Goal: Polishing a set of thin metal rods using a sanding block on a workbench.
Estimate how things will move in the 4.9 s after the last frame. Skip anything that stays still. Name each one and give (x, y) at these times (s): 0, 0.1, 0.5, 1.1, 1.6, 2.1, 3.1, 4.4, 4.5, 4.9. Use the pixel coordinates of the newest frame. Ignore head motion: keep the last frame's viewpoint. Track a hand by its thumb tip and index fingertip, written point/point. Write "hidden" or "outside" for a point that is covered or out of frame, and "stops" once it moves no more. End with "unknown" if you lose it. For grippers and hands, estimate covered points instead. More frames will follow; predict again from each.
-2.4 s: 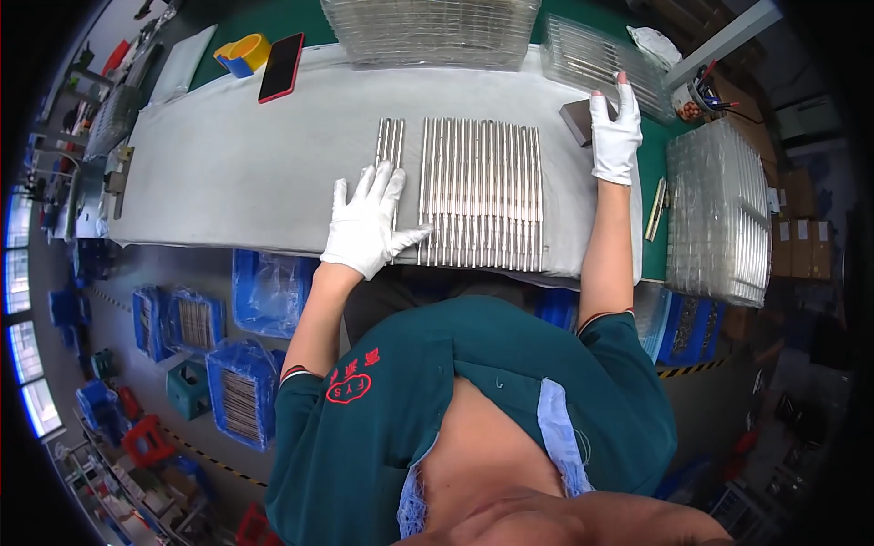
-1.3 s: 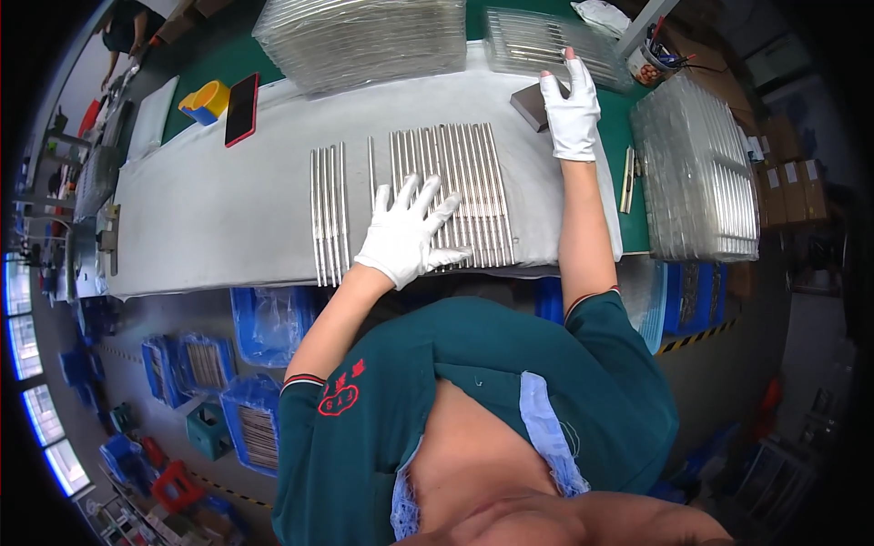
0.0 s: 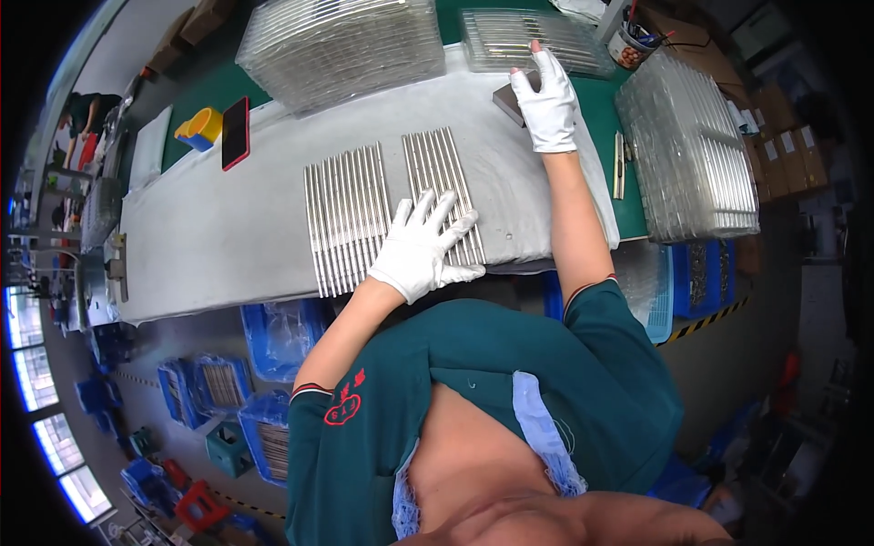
dark gray sanding block: (516, 102) (516, 102) (516, 102) (516, 102) (516, 102) (516, 102) (520, 97) (532, 93) stops
set of thin metal rods: (389, 212) (390, 211) (402, 202) (424, 203) stops
left hand: (476, 275)/(469, 210) (469, 272)/(460, 203) (412, 246)/(382, 192) (385, 233)/(347, 191) (359, 233)/(318, 203) (361, 204)/(326, 171) (373, 240)/(345, 206) (396, 225)/(369, 196) stops
right hand: (511, 70)/(533, 40) (511, 69)/(532, 39) (506, 72)/(528, 44) (505, 71)/(527, 43) (509, 71)/(531, 42) (511, 69)/(532, 41) (502, 108)/(527, 69) (526, 110)/(543, 70) stops

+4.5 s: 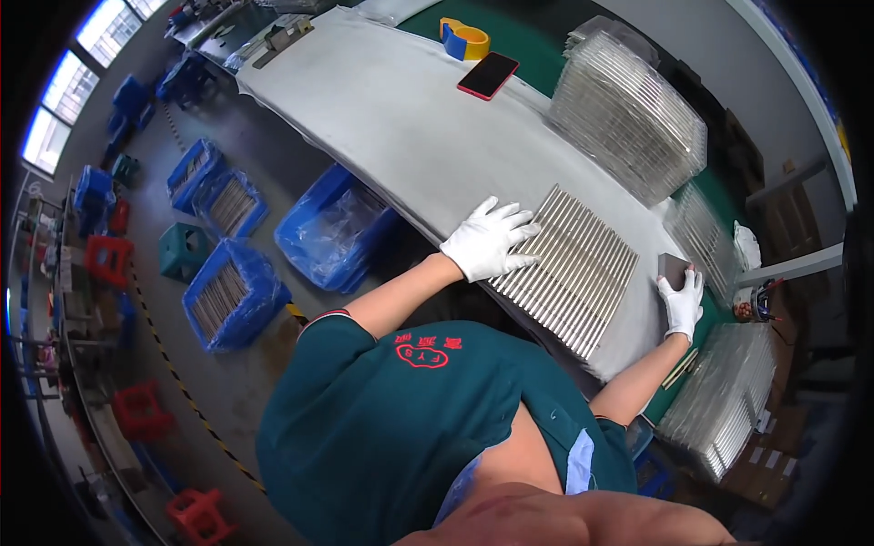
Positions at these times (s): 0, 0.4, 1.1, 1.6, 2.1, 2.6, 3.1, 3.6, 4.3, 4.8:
dark gray sanding block: (673, 272) (673, 272) (699, 270) (718, 269) (717, 266) (716, 264) (695, 258) (674, 252) (652, 255) (703, 255)

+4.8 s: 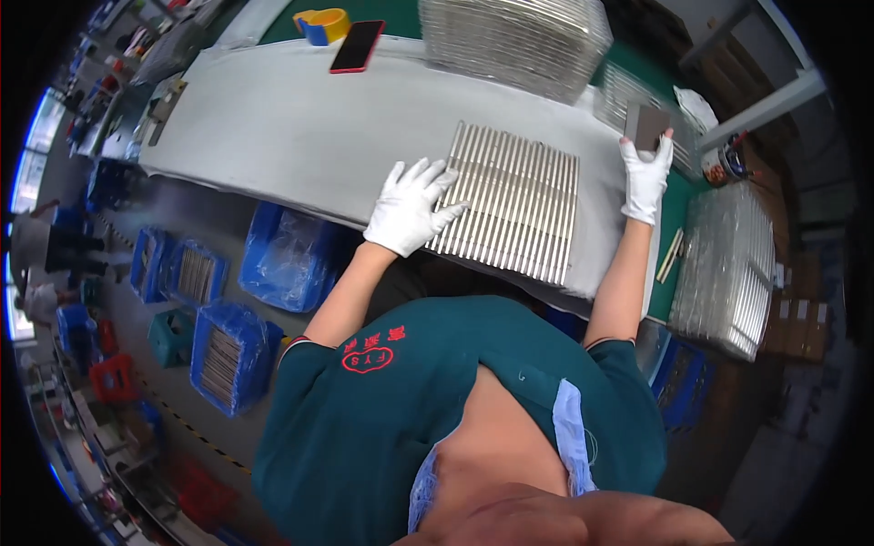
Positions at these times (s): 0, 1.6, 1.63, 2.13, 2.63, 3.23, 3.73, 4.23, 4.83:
dark gray sanding block: (647, 130) (693, 150) (693, 149) (684, 142) (530, 177) (486, 160) (457, 145) (480, 153) (483, 155)
left hand: (461, 207)/(449, 171) (407, 171)/(407, 152) (405, 170)/(406, 151) (436, 254)/(429, 200) (429, 245)/(440, 205) (432, 245)/(443, 208) (432, 248)/(448, 211) stops
right hand: (617, 138)/(664, 128) (681, 150)/(699, 157) (680, 149)/(698, 157) (661, 138)/(690, 143) (529, 220)/(553, 157) (498, 191)/(482, 158) (473, 170)/(454, 148) (495, 181)/(474, 155) (490, 179)/(472, 156)

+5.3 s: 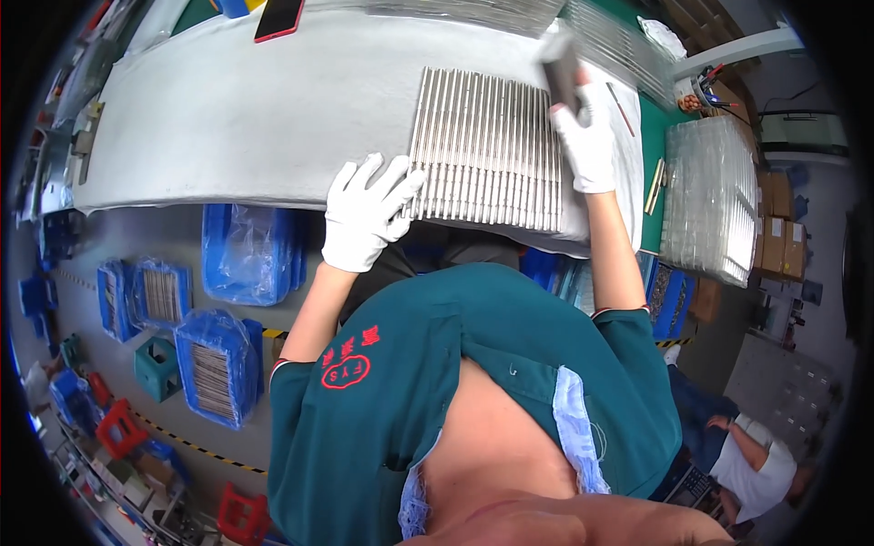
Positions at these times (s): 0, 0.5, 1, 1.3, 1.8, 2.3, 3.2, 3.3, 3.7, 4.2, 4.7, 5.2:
dark gray sanding block: (561, 72) (639, 91) (634, 86) (631, 86) (630, 85) (629, 82) (529, 77) (510, 106) (478, 104) (494, 104) (611, 67) (620, 81)
set of thin metal rods: (486, 147) (482, 151) (482, 149) (481, 150) (478, 150) (477, 149) (465, 149) stops
left hand: (404, 212)/(418, 171) (443, 234)/(434, 159) (457, 238)/(458, 168) (465, 236)/(467, 163) (438, 229)/(428, 160) (447, 241)/(434, 165) (468, 229)/(449, 147) (469, 228)/(453, 147) (470, 229)/(455, 151) (464, 228)/(454, 150) (465, 228)/(454, 149) (480, 245)/(494, 176)
right hand: (553, 107)/(575, 73) (629, 95)/(644, 98) (624, 92)/(636, 94) (624, 92)/(633, 89) (620, 92)/(632, 90) (619, 90)/(631, 87) (531, 116)/(538, 83) (518, 135)/(512, 104) (499, 133)/(477, 106) (505, 133)/(484, 107) (588, 80)/(626, 72) (617, 78)/(630, 74)

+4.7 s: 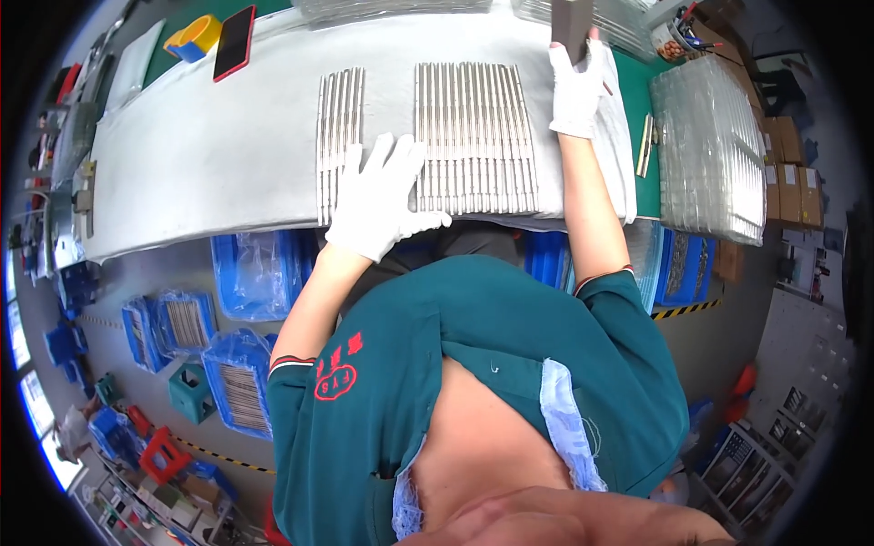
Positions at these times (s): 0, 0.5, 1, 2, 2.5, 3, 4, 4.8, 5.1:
dark gray sanding block: (571, 25) (585, 37) (583, 35) (580, 28) (459, 25) (406, 28) (463, 101) (599, 53) (599, 53)
set of thin metal rods: (434, 139) (436, 141) (422, 138) (398, 140) stops
left hand: (443, 222)/(418, 144) (462, 237)/(463, 164) (504, 239)/(524, 169) (462, 228)/(456, 157) (445, 220)/(447, 162) (433, 222)/(446, 169) (444, 223)/(449, 189) (460, 237)/(459, 179) (473, 242)/(493, 187)
right hand: (548, 43)/(590, 27) (578, 35)/(596, 28) (576, 35)/(591, 32) (574, 32)/(586, 30) (460, 46)/(475, 16) (422, 30)/(409, 31) (477, 131)/(447, 104) (584, 66)/(611, 55) (593, 67)/(602, 54)

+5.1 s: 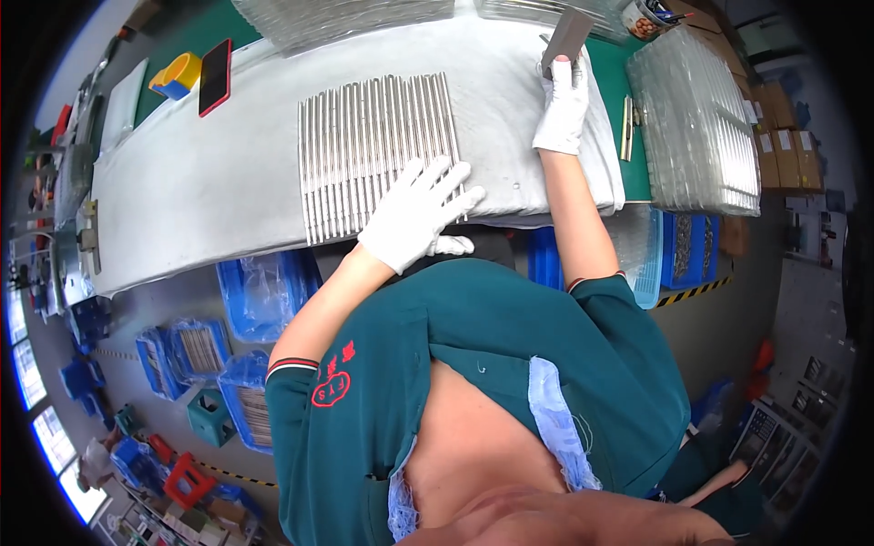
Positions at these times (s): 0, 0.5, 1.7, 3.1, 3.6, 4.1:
dark gray sanding block: (567, 41) (547, 40) (440, 108) (475, 61) (413, 113) (452, 106)
left hand: (463, 246)/(476, 189) (456, 230)/(456, 181) (458, 224)/(445, 194) (430, 226)/(435, 182) (453, 224)/(437, 199) (455, 225)/(438, 198)
right hand: (561, 56)/(571, 42) (536, 55)/(559, 41) (465, 137)/(442, 109) (473, 93)/(488, 50) (444, 138)/(416, 110) (471, 134)/(449, 103)

